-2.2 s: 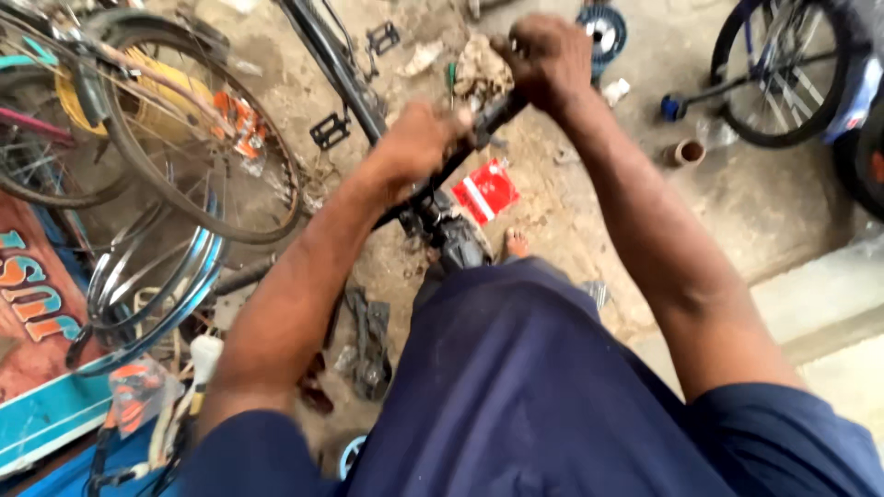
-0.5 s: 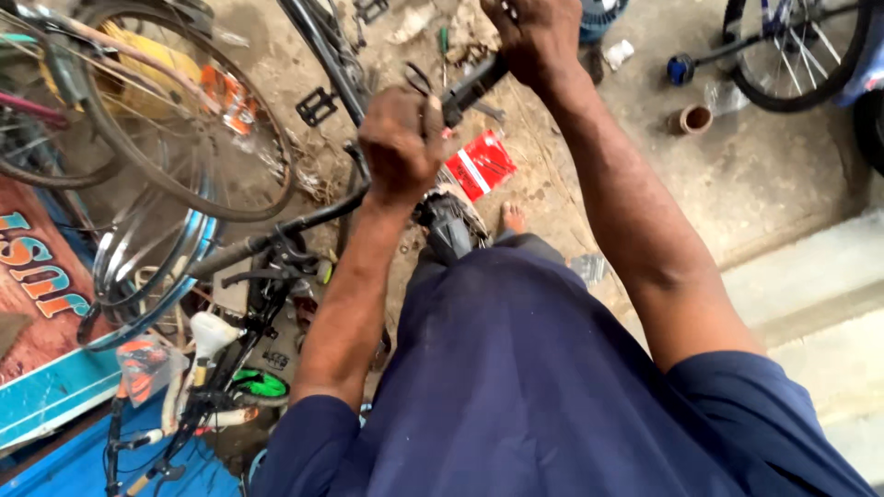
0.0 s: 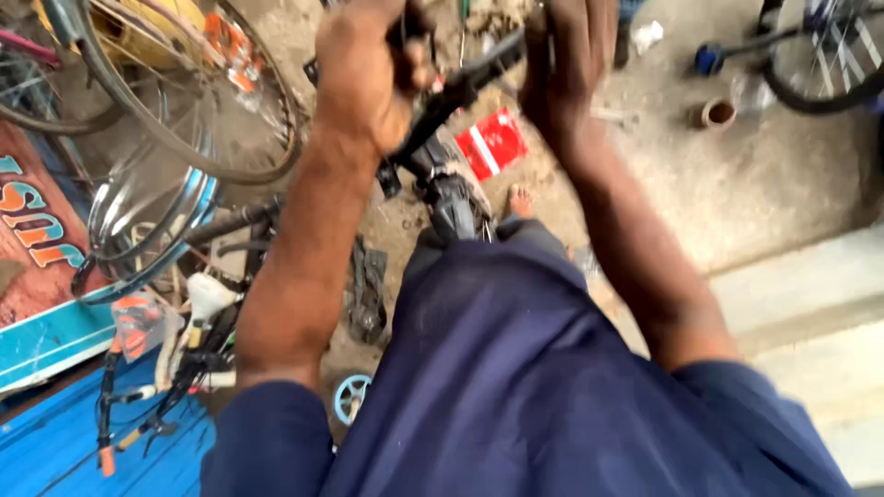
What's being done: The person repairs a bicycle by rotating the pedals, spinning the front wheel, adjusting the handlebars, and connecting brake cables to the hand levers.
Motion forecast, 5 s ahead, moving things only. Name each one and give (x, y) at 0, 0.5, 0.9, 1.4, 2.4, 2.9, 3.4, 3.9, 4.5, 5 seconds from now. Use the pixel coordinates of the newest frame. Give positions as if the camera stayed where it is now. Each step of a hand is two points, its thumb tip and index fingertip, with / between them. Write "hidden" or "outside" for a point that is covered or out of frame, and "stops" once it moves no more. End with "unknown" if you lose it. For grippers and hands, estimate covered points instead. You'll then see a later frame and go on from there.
black bicycle: (401, 152) (356, 162) (341, 164) (321, 161) (324, 165) (326, 171) (311, 175) (314, 168) (338, 177) (353, 163)
long black brake cable: (412, 30) (417, 93) (460, 76) (382, 123) (487, 99) (484, 210) (506, 186) hidden hidden hidden
brake cable with curved metal tube: hidden hidden hidden hidden hidden hidden hidden hidden (427, 126) (446, 143)
small dark hand tool: hidden hidden hidden hidden (520, 145) (479, 128) (433, 109) (438, 124) (445, 140) (457, 195)
left hand: outside/(421, 14) (399, 64)/(395, 57) (380, 142)/(371, 120) (385, 134)/(378, 112) (383, 140)/(378, 127) (384, 137)/(385, 124) (392, 141)/(388, 120) (376, 147)/(385, 123) (388, 97)/(407, 61) (525, 54)/(526, 51)

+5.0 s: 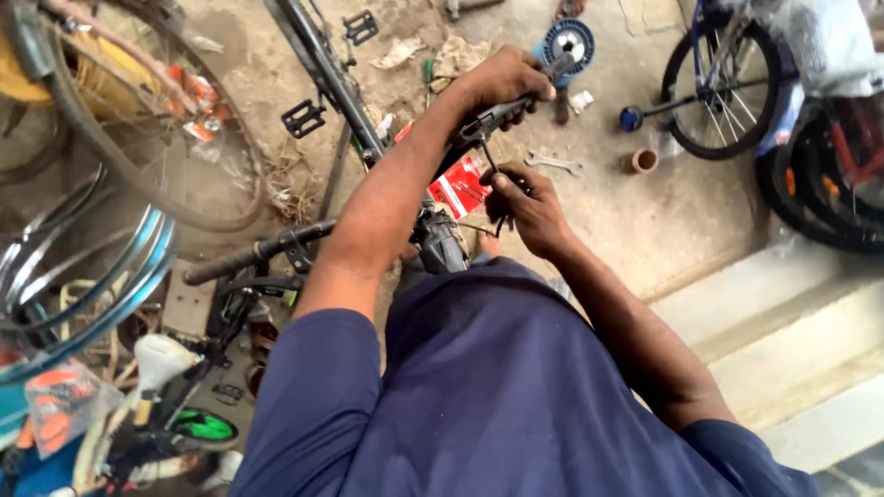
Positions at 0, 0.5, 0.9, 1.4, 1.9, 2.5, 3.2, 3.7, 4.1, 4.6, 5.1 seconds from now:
black bicycle: (394, 186) (432, 191) (447, 182) (444, 178) (452, 160) (480, 160) (467, 158) (457, 179) (448, 174) (429, 183) (421, 194)
brake cable with curved metal tube: (490, 163) (521, 145) (577, 191) (559, 172) hidden hidden hidden hidden hidden hidden (606, 173)
small dark hand tool: (500, 210) (535, 175) (612, 222) (597, 157) (626, 92) hidden hidden hidden hidden hidden hidden
left hand: (551, 91)/(547, 90) (623, 97)/(626, 95) (652, 97)/(640, 99) (649, 101)/(634, 104) (571, 147)/(566, 112) (570, 136)/(570, 126) (524, 120)/(534, 135) (570, 113)/(558, 117) (544, 185)/(540, 167) (501, 154)/(497, 136) (506, 158)/(504, 133)
right hand: (498, 179)/(489, 186) (525, 165)/(529, 168) (592, 206)/(593, 213) (603, 152)/(597, 143) (624, 85)/(616, 81) (622, 87)/(619, 85) (581, 103)/(591, 109) (546, 103)/(565, 116) (531, 89)/(553, 103) (560, 131)/(585, 114) (517, 146)/(522, 144)

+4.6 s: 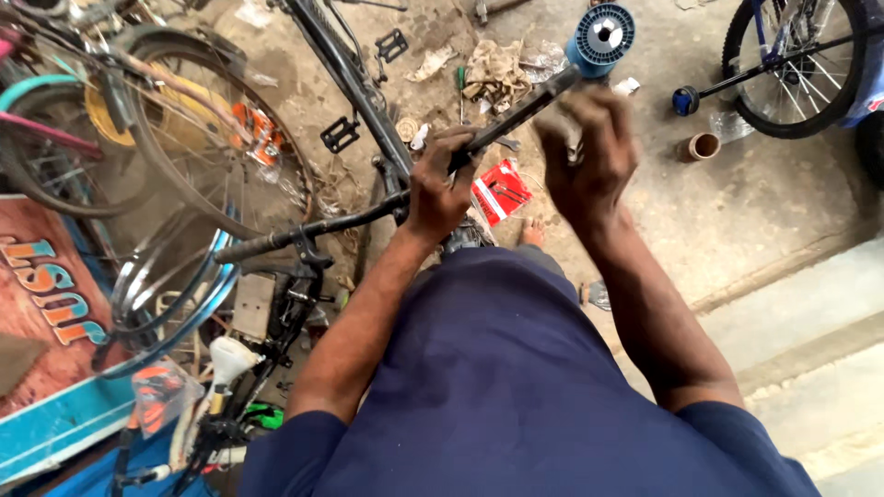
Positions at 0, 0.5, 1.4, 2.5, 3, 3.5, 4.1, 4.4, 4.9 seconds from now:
black bicycle: (407, 191) (404, 201) (407, 197) (421, 184) (431, 180) (449, 172) (441, 168) (446, 177) (444, 176)
brake cable with curved metal tube: hidden (582, 167) (582, 167) (582, 167) (582, 167) (582, 167) (561, 204) (552, 220) (561, 193)
small dark hand tool: hidden hidden hidden hidden hidden hidden hidden (576, 159) (576, 205)
left hand: (478, 156)/(470, 139) (484, 160)/(477, 136) (495, 158)/(488, 133) (507, 138)/(504, 118) (522, 128)/(518, 102) (533, 118)/(531, 95) (517, 121)/(525, 95) (526, 133)/(525, 103) (517, 147)/(522, 109)
right hand: (524, 129)/(545, 110) (488, 148)/(495, 145) (502, 135)/(502, 133) (534, 102)/(525, 116) (541, 109)/(528, 99) (558, 92)/(539, 96) (553, 135)/(548, 135) (552, 158)/(547, 147) (561, 190)/(556, 187)

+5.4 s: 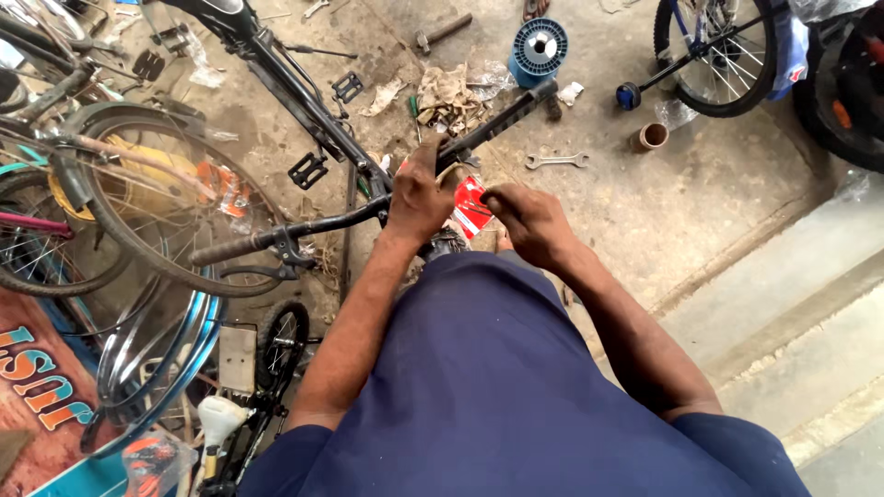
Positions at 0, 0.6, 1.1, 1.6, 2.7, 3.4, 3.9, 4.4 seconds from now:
black bicycle: (384, 202) (380, 205) (406, 198) (405, 197) (408, 211) (366, 229) (350, 233) (408, 228)
brake cable with curved metal tube: (483, 202) (459, 219) hidden hidden hidden hidden (592, 244) (592, 244)
small dark hand tool: (506, 207) hidden hidden hidden (640, 195) (488, 132) (580, 236) (583, 265)
left hand: (457, 167)/(442, 131) (435, 194)/(439, 145) (492, 156)/(491, 139) (521, 145)/(493, 141) (472, 181)/(466, 170) (375, 214)/(345, 190) (367, 253)/(334, 219) (401, 266)/(359, 241)
right hand: (493, 203)/(490, 198) (470, 223)/(465, 212) (483, 216)/(473, 205) (502, 200)/(504, 198) (639, 178)/(632, 178) (477, 104)/(473, 112) (584, 198)/(570, 203) (577, 260)/(569, 264)

